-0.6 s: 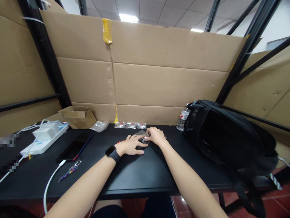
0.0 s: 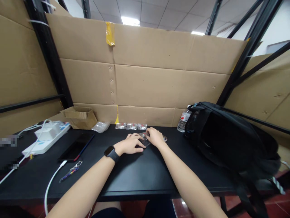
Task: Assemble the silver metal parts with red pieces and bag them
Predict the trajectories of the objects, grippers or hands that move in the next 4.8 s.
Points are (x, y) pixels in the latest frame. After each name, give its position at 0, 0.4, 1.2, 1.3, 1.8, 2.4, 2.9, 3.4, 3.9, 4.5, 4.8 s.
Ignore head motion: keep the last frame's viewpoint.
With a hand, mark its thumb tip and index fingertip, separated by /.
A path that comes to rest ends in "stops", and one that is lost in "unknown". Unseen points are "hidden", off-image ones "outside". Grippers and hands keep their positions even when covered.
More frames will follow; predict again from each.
small clear plastic bag: (144, 139) (144, 142) (144, 135) (145, 137) (144, 140) (144, 135) (153, 129) stops
pair of silver discs with red pieces: (146, 134) (144, 139) (144, 135) (145, 137) (144, 140) (144, 135) (153, 129) (152, 128) stops
silver metal disc: hidden hidden hidden hidden hidden hidden hidden (161, 137) (162, 138) (142, 130) (141, 130)
left hand: (142, 150)/(146, 149) (137, 141)/(142, 138) (139, 136)/(138, 131) (139, 137)/(140, 132) (141, 143)/(142, 140) (141, 135)/(142, 133) (127, 130)/(128, 131) (127, 141)/(127, 141) (128, 135)/(128, 137) (138, 131)/(138, 132) (139, 131)/(139, 131)
right hand: (146, 137)/(147, 134) (152, 141)/(148, 137) (150, 137)/(149, 132) (151, 138)/(148, 132) (148, 145)/(144, 139) (147, 136)/(147, 130) (156, 129)/(157, 129) (159, 141)/(158, 132) (164, 141)/(161, 135) (141, 136)/(142, 127) (139, 136)/(141, 127)

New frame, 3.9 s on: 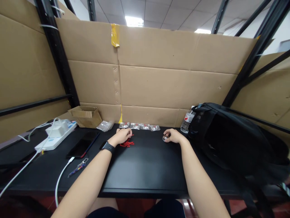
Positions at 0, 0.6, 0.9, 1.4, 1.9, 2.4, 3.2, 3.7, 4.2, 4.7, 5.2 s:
silver metal disc: (165, 138) (145, 130) (144, 130) (144, 129) (144, 129) (144, 130) (147, 141) stops
silver metal disc: hidden (167, 139) (167, 139) (167, 139) (167, 139) (167, 139) (167, 139) (166, 139) (166, 138) (148, 129) (146, 130)
small red piece: hidden hidden hidden hidden hidden (143, 131) (147, 136) (150, 139) (150, 139) hidden hidden
left hand: (131, 134)/(132, 136) (142, 130)/(142, 132) (142, 131)/(143, 131) (142, 130)/(143, 130) (142, 131)/(143, 130) (142, 130)/(143, 130) (133, 134)/(134, 135) (130, 138)/(130, 140) (131, 134)/(131, 136) (143, 132)/(143, 131) (142, 130)/(143, 129)
right hand: (167, 142)/(165, 136) (144, 136)/(145, 127) (143, 136)/(145, 127) (143, 136)/(145, 127) (143, 135)/(146, 128) (145, 131)/(145, 131) (148, 138)/(148, 140) (166, 144)/(165, 137) (168, 142)/(165, 135) (146, 135)/(146, 126) (143, 136)/(145, 128)

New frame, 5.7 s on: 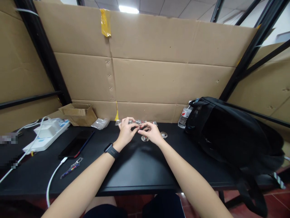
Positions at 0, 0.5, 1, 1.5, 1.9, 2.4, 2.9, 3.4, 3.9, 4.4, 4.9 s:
silver metal disc: (145, 139) (145, 139) (145, 139) (145, 138) (144, 126) (141, 129) (144, 127) (147, 125) (154, 122) (154, 126) (156, 123)
silver metal disc: (140, 127) (141, 128) (140, 135) (138, 133) (139, 127) (140, 129) (142, 127) (146, 125) (154, 123) (154, 127) (156, 124)
small clear plastic bag: hidden hidden hidden hidden hidden hidden hidden (101, 123) (143, 128) (145, 135) (146, 133)
left hand: (138, 127)/(139, 127) (139, 128)/(140, 127) (141, 135)/(141, 134) (137, 132)/(138, 133) (138, 129)/(138, 129) (140, 129)/(139, 128) unknown
right hand: (139, 132)/(141, 128) (142, 129)/(142, 132) (142, 132)/(143, 134) (148, 138)/(147, 138) (145, 126)/(145, 128) (141, 129)/(142, 124) (142, 130)/(142, 124) (146, 127)/(147, 121) (149, 125)/(151, 119) (150, 133)/(150, 126) (151, 128)/(152, 122)

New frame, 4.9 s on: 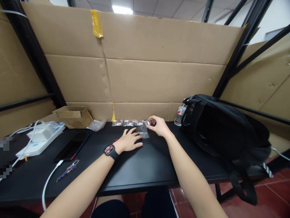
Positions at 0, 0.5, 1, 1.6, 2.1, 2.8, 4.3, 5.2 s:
silver metal disc: (152, 122) (149, 128) (150, 133) (145, 132) (144, 131) (141, 131) (122, 128) hidden
silver metal disc: (151, 123) (148, 129) (149, 134) hidden hidden (141, 131) (122, 128) hidden
small clear plastic bag: (143, 132) (141, 133) (140, 133) (139, 133) (142, 134) (141, 130) (121, 128) hidden
left hand: (142, 144)/(144, 138) (142, 145)/(145, 140) (139, 146)/(145, 142) (139, 147)/(145, 142) (137, 145)/(143, 143) (137, 133)/(137, 134) (118, 127)/(116, 126) (128, 136)/(127, 136)
right hand: (148, 127)/(148, 122) (148, 136)/(147, 131) (148, 142)/(148, 137) (144, 138)/(145, 134) (143, 134)/(144, 129) (146, 133)/(146, 133) (150, 129)/(150, 126) (158, 134)/(156, 129)

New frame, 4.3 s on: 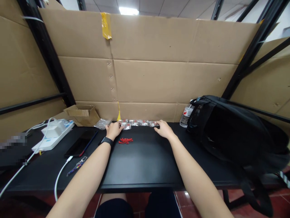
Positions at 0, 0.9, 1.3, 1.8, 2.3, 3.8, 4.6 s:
silver metal disc: hidden (163, 132) (154, 132) (149, 134) (144, 126) (145, 128) (146, 139)
small red piece: hidden hidden hidden hidden (140, 128) (145, 129) (146, 138)
left hand: (123, 126)/(122, 125) (134, 135)/(132, 136) (136, 134)/(136, 134) (133, 133)/(133, 135) (140, 129)/(140, 128) (143, 130)/(144, 127) (135, 136)/(134, 138)
right hand: (155, 129)/(155, 126) (163, 135)/(161, 129) (153, 136)/(152, 132) (148, 138)/(147, 132) (143, 132)/(143, 123) (144, 129)/(144, 130) (163, 137)/(161, 129)

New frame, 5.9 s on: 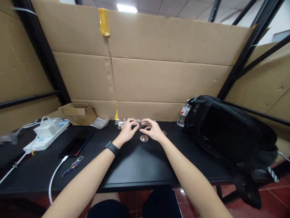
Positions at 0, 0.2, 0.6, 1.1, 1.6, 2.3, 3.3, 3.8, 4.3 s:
silver metal disc: (144, 139) (144, 139) (144, 139) (144, 139) (144, 139) (145, 139) (141, 124) (140, 127) (146, 124)
silver metal disc: (141, 125) (140, 125) (139, 124) (139, 124) (142, 133) (136, 136) (139, 123) (139, 127) (145, 124)
small red piece: (144, 137) (144, 137) (144, 137) (144, 137) (144, 137) hidden (143, 125) hidden hidden
small red piece: hidden hidden (138, 126) (139, 125) (141, 130) (135, 134) (138, 125) hidden hidden
left hand: (139, 126)/(139, 126) (138, 127)/(138, 126) (137, 126)/(139, 126) (138, 125)/(139, 125) (141, 131)/(141, 131) (135, 133)/(136, 135) (140, 124)/(140, 126) (138, 126)/(139, 126) (105, 127)/(102, 125)
right hand: (141, 130)/(141, 123) (140, 131)/(140, 123) (139, 130)/(141, 125) (141, 126)/(141, 126) (142, 128)/(141, 130) (148, 137)/(145, 138) (142, 123)/(143, 124) (142, 126)/(141, 122) (148, 123)/(147, 119)

